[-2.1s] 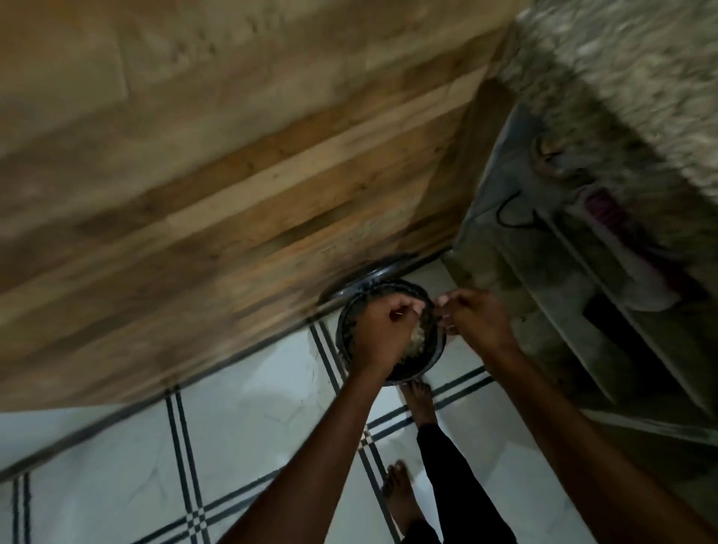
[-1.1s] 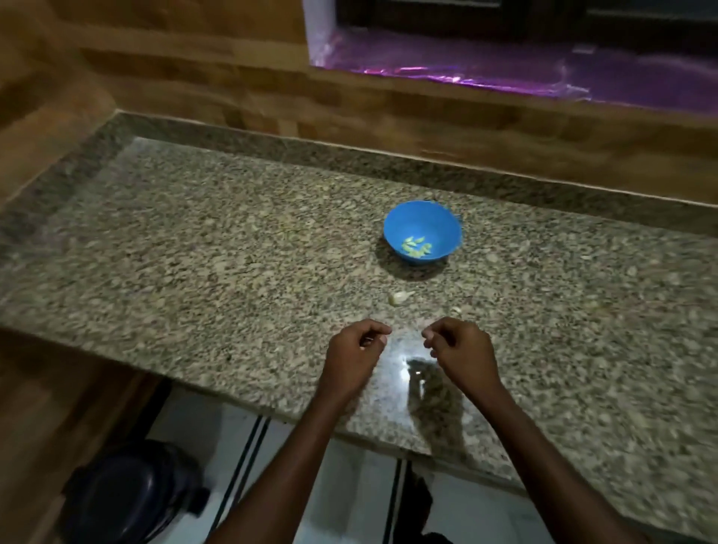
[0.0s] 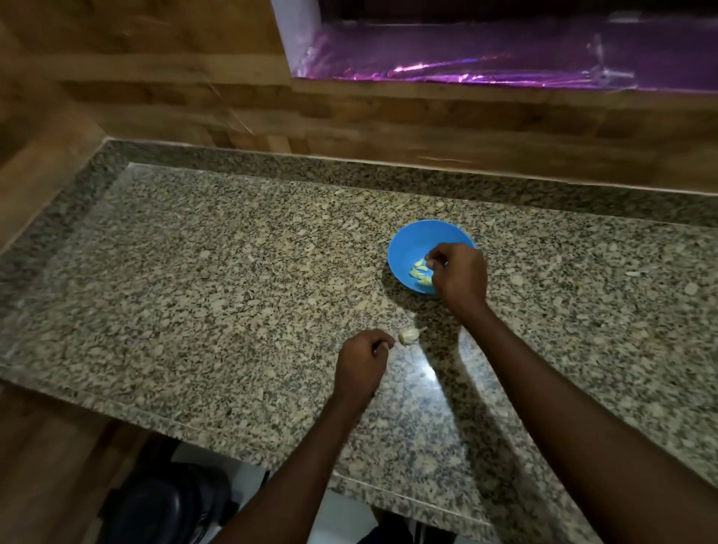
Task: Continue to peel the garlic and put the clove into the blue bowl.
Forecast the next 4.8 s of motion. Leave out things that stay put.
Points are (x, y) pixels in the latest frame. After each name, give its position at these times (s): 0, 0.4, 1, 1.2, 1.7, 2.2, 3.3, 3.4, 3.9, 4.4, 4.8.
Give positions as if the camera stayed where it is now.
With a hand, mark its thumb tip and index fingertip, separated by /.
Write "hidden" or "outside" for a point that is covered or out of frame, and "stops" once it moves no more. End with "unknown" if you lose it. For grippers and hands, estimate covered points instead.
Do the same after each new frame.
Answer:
white garlic bulb piece: (409, 335) (409, 335) (423, 342) (433, 344) (440, 338) (436, 333) (423, 340) stops
left hand: (381, 345)/(393, 345) (381, 331)/(392, 332) (420, 353)/(419, 342) (429, 353)/(430, 345) (435, 350)/(436, 339) (429, 346)/(432, 337) (439, 376)/(446, 356) (440, 375)/(447, 356) (476, 373)/(476, 380) (478, 364)/(482, 372) (480, 356)/(478, 360)
right hand: (433, 262)/(429, 264) (434, 257)/(426, 258) (438, 352)/(434, 360) (441, 349)/(438, 353) (447, 347)/(443, 347) (446, 344)/(447, 347) (467, 366)/(481, 360) (469, 365)/(478, 360) (492, 373)/(490, 377) (489, 368)/(491, 379) (486, 368)/(479, 366)

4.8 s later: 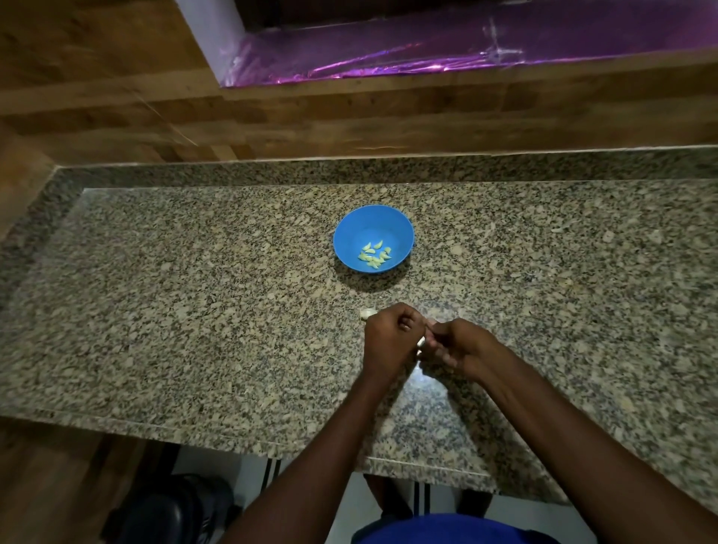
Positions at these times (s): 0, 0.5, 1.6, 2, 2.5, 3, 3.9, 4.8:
white garlic bulb piece: (368, 314) (368, 314) (368, 314) (368, 314) (368, 314) (368, 314) (368, 314) (396, 324)
left hand: (418, 320)/(418, 324) (417, 319)/(417, 320) (421, 318)/(425, 317) (422, 318)/(426, 327) (421, 311)/(422, 314) (416, 322)/(417, 328) (407, 341)/(409, 347) (390, 334)/(394, 328)
right hand: (430, 331)/(423, 331) (428, 320)/(432, 333) (433, 322)/(433, 322) (438, 319)/(440, 324) (439, 320)/(440, 318) (437, 314)/(441, 317) (432, 332)/(428, 334) (404, 329)/(403, 333)

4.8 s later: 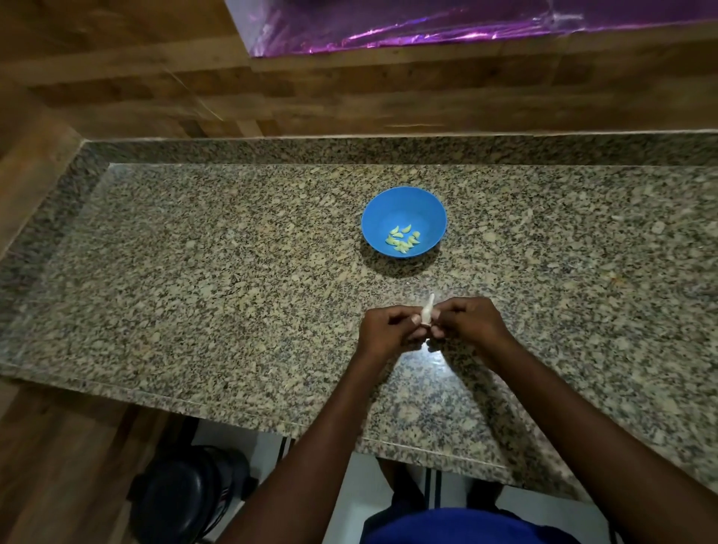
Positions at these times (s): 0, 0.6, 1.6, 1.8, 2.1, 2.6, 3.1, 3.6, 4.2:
white garlic bulb piece: (427, 312) (442, 307) (438, 312) (416, 310) (412, 310) (404, 312) (396, 314) stops
garlic clove with papery skin: hidden hidden hidden (448, 321) (445, 320) (457, 319) (455, 327) (453, 339) (459, 335)
left hand: (419, 322)/(424, 315) (437, 317)/(435, 305) (430, 321)/(432, 311) (409, 315)/(414, 307) (418, 310)/(421, 302) (428, 324)/(434, 323) (451, 331)/(453, 331) (449, 342)/(449, 343) (452, 337)/(454, 336)
right hand: (434, 317)/(433, 321) (448, 313)/(442, 313) (445, 328)/(440, 321) (445, 331)/(446, 327) (439, 329)/(447, 323) (451, 329)/(460, 326) (457, 331)/(463, 328) (459, 343)/(467, 340) (470, 340)/(465, 336)

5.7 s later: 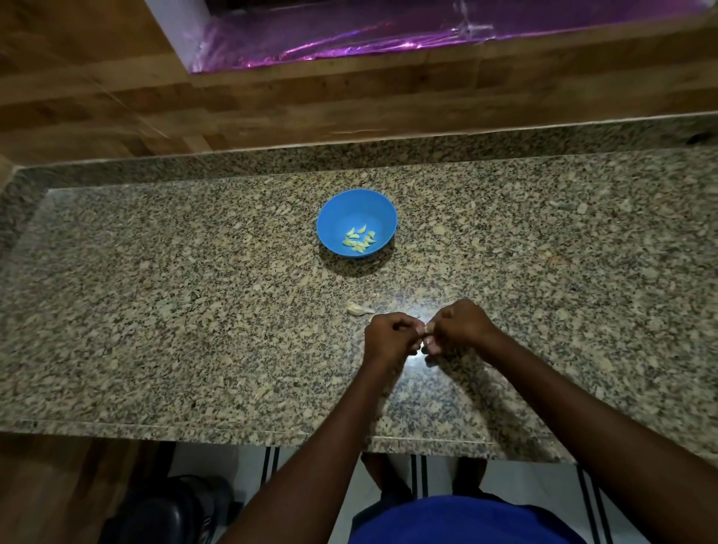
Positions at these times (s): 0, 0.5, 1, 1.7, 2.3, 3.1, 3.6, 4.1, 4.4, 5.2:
garlic clove with papery skin: (425, 331) (433, 333) (424, 315) (428, 316) (428, 316) (429, 309) (428, 305) (432, 307) (425, 314) (414, 329)
left hand: (422, 331)/(421, 333) (429, 332)/(428, 330) (421, 323)/(422, 322) (412, 322)/(414, 324) (415, 321)/(418, 323) (424, 311)/(427, 303) (421, 305)/(423, 302) (427, 309)/(431, 304) (421, 316)/(425, 312) (415, 338)/(416, 326)
right hand: (434, 333)/(434, 339) (438, 333)/(443, 346) (426, 310)/(436, 331) (435, 312)/(434, 323) (435, 316)/(438, 326) (440, 312)/(433, 321) (436, 309)/(433, 317) (444, 314)/(440, 324) (449, 319)/(445, 335) (445, 329)/(445, 332)

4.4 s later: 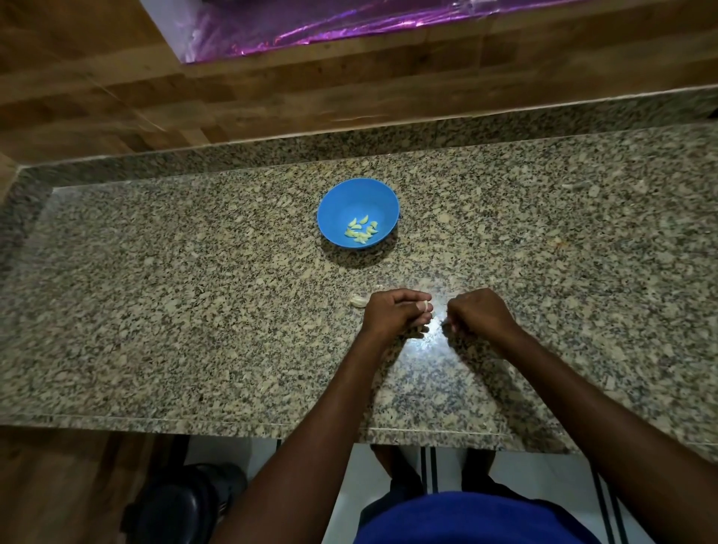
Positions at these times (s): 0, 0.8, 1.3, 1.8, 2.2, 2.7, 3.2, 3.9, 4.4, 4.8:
garlic clove with papery skin: (429, 305) (418, 320) (426, 322) (431, 315) (437, 304) (433, 297) (434, 294) (434, 289) (443, 294) (432, 295)
left hand: (425, 307)/(429, 303) (419, 329)/(420, 317) (424, 332)/(424, 331) (426, 321)/(428, 309) (404, 327)/(415, 322) (396, 331)/(406, 321) (401, 337)/(403, 318) (428, 290)/(429, 288) (433, 294)/(435, 290) (425, 300)/(423, 307)
right hand: (454, 310)/(449, 327) (450, 320)/(449, 323) (456, 317)/(450, 318) (441, 325)/(437, 324) (442, 307)/(439, 303) (441, 303)/(436, 300) (423, 296)/(423, 294) (437, 289)/(440, 289) (455, 307)/(448, 304) (438, 295)/(448, 301)

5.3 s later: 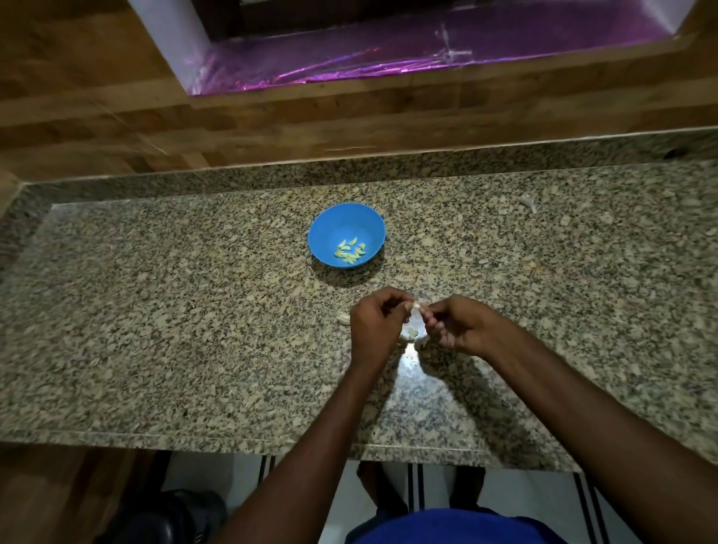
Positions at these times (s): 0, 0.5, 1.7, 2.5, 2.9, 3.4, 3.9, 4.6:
garlic clove with papery skin: (416, 305) (415, 307) (426, 307) (419, 300) (413, 304) (406, 311) (411, 307) (401, 296)
left hand: (406, 305)/(409, 303) (404, 306)/(409, 304) (418, 307)/(423, 301) (416, 298)/(417, 295) (413, 304)/(416, 298) (405, 316)/(405, 308) (406, 311)/(406, 306) (380, 322)/(393, 316)
right hand: (426, 316)/(420, 315) (425, 306)/(424, 312) (429, 311)/(436, 310) (420, 300)/(424, 308) (429, 297)/(425, 302) (420, 313)/(430, 328) (418, 308)/(418, 314) (402, 297)/(406, 294)

